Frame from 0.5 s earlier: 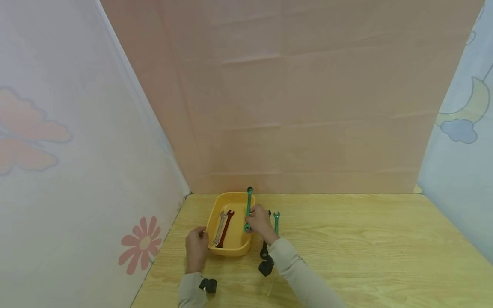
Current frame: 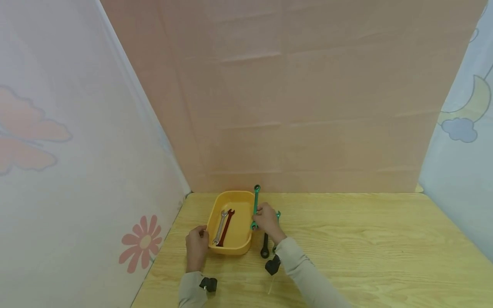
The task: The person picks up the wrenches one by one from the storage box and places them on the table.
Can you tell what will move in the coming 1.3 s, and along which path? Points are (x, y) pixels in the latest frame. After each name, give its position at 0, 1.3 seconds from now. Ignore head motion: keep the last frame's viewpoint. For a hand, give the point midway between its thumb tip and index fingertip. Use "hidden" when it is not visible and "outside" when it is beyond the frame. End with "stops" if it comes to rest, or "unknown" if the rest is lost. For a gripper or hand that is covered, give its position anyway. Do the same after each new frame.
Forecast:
shiny green combination wrench: (256, 207) (267, 208)
right hand: (258, 216) (269, 217)

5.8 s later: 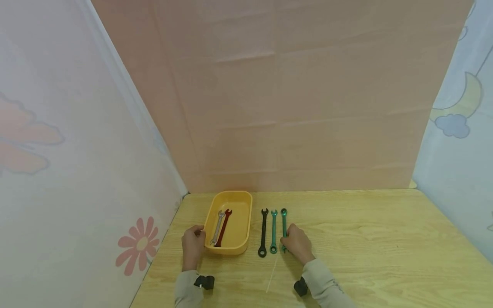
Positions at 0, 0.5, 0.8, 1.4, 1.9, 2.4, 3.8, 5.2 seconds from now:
right hand: (290, 242) (292, 242) (291, 239) (289, 231) (288, 225) (286, 223) (284, 215) (276, 210)

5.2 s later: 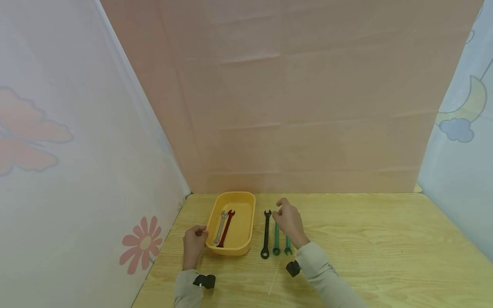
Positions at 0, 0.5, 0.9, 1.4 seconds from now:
right hand: (279, 211) (276, 209) (273, 209) (267, 208)

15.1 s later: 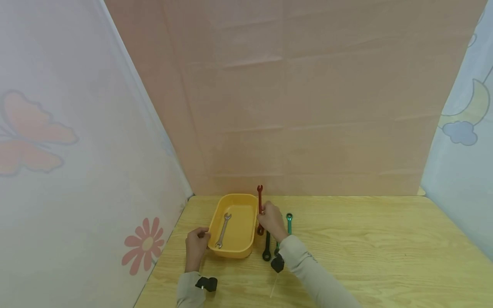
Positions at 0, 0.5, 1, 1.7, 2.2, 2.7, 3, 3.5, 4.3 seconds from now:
red combination wrench: (260, 210) (265, 210) (272, 212) (280, 215) (285, 217) (293, 222) (297, 226) (300, 230) (301, 236)
right hand: (264, 216) (270, 217) (275, 218) (283, 222) (290, 224) (299, 229) (303, 232) (307, 237) (309, 248)

